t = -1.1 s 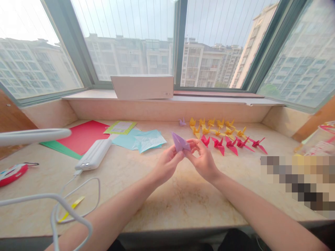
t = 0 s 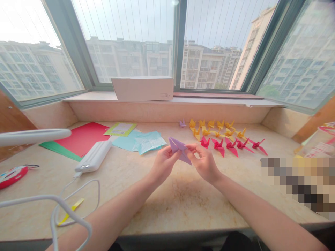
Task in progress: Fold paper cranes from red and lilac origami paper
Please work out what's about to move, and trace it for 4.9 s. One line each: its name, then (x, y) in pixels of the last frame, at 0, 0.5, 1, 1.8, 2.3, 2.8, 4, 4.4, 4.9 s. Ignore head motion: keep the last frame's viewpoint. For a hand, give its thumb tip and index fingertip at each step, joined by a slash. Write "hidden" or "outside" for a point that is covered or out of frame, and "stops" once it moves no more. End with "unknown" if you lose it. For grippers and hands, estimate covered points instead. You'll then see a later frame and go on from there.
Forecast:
partly folded lilac origami paper: (180, 150) (179, 152) (176, 149) (175, 151) (176, 145) (176, 144) (178, 148) stops
left hand: (185, 151)/(188, 149) (183, 150)/(185, 152) (180, 146)/(181, 148) (177, 145)/(178, 147) (181, 149)/(182, 144) (183, 150)/(183, 143) (186, 151)/(190, 151) (180, 148)/(185, 150) (176, 145)/(183, 147)
right hand: (187, 151)/(184, 148) (185, 154)/(182, 153) (184, 154)/(180, 150) (179, 160)/(176, 153) (184, 154)/(180, 152) (185, 155)/(180, 152) (184, 152)/(184, 151) (183, 155)/(179, 154) (183, 155)/(178, 151)

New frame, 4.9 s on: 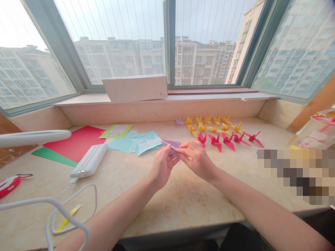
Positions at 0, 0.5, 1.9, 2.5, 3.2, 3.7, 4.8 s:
partly folded lilac origami paper: (173, 148) (178, 152) (181, 152) (181, 149) (180, 152) (178, 151) (180, 155)
left hand: (172, 144)/(179, 146) (179, 152)/(176, 143) (176, 150)/(176, 154) (179, 148)/(181, 152) (184, 151)/(183, 151) (182, 150)/(184, 151) (184, 152)/(185, 154)
right hand: (180, 154)/(174, 151) (186, 150)/(179, 146) (185, 147)/(183, 147) (184, 147)/(181, 144) (181, 149)/(181, 144) (181, 150)/(182, 150) (181, 148)/(179, 149)

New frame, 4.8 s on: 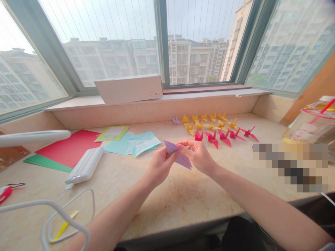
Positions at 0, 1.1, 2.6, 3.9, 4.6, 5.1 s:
partly folded lilac origami paper: (177, 154) (176, 146) (177, 147) (172, 143) (173, 145) (174, 146)
left hand: (181, 151)/(182, 152) (176, 147)/(169, 145) (174, 147)/(174, 155) (174, 148)/(178, 158) (175, 148)/(174, 153) (174, 145)/(173, 147)
right hand: (178, 147)/(176, 148) (181, 144)/(181, 143) (179, 146)/(180, 147) (177, 153)/(177, 154) (176, 149)/(178, 145) (176, 149)/(178, 141)

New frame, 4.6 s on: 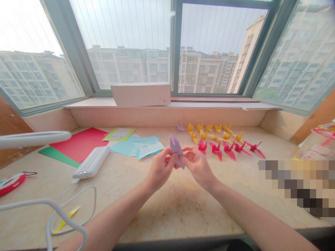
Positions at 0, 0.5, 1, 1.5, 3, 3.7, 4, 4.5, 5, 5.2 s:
partly folded lilac origami paper: (177, 151) (178, 153) (177, 154) (177, 153) (180, 156) (182, 154) (181, 152) (181, 151) (180, 160) (179, 158)
left hand: (179, 154)/(177, 159) (178, 152)/(177, 153) (176, 150)/(173, 140) (175, 150)/(179, 149) (180, 154)/(180, 153) (179, 153)/(181, 155) (176, 150)/(180, 152) (181, 155)/(178, 147) (179, 153)/(179, 152) (178, 152)/(176, 148)
right hand: (179, 156)/(182, 151) (180, 155)/(182, 148) (183, 156)/(177, 150) (183, 155)/(177, 148) (182, 155)/(185, 148) (184, 153)/(182, 151) (187, 154)/(181, 152) (183, 153)/(184, 145) (186, 157)/(179, 159) (184, 156)/(182, 150)

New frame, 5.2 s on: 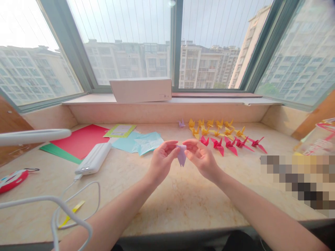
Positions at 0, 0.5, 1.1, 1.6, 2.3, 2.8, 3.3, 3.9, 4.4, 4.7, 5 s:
partly folded lilac origami paper: (182, 153) (182, 152) (181, 150) (182, 148) (183, 146) (183, 147) (181, 152) (183, 151) stops
left hand: (180, 148)/(178, 143) (183, 150)/(184, 151) (181, 148)/(176, 148) (184, 151)/(183, 148) (184, 152)/(184, 149) (184, 152)/(183, 150) (179, 146)/(177, 146) (183, 151)/(182, 147) (184, 151)/(181, 154) (183, 150)/(176, 146) (183, 151)/(183, 148)

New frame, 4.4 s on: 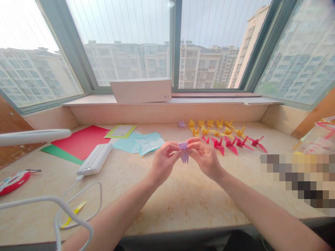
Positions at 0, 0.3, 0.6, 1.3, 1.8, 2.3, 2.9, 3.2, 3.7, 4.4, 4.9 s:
left hand: (184, 151)/(182, 154) (184, 151)/(177, 146) (184, 152)/(184, 148) (184, 150)/(181, 147) (183, 149)/(179, 143) (184, 150)/(180, 146) (184, 150)/(183, 151) (185, 151)/(183, 154) (185, 157)/(185, 157) (184, 157)/(185, 155) (179, 156)/(182, 155)
right hand: (188, 151)/(188, 150) (187, 151)/(188, 143) (188, 151)/(185, 149) (185, 152)/(187, 143) (187, 152)/(186, 151) (187, 153)/(185, 150) (185, 150)/(185, 140) (185, 149)/(185, 145) (184, 149)/(184, 147) (187, 149)/(184, 148) (186, 152)/(184, 152)

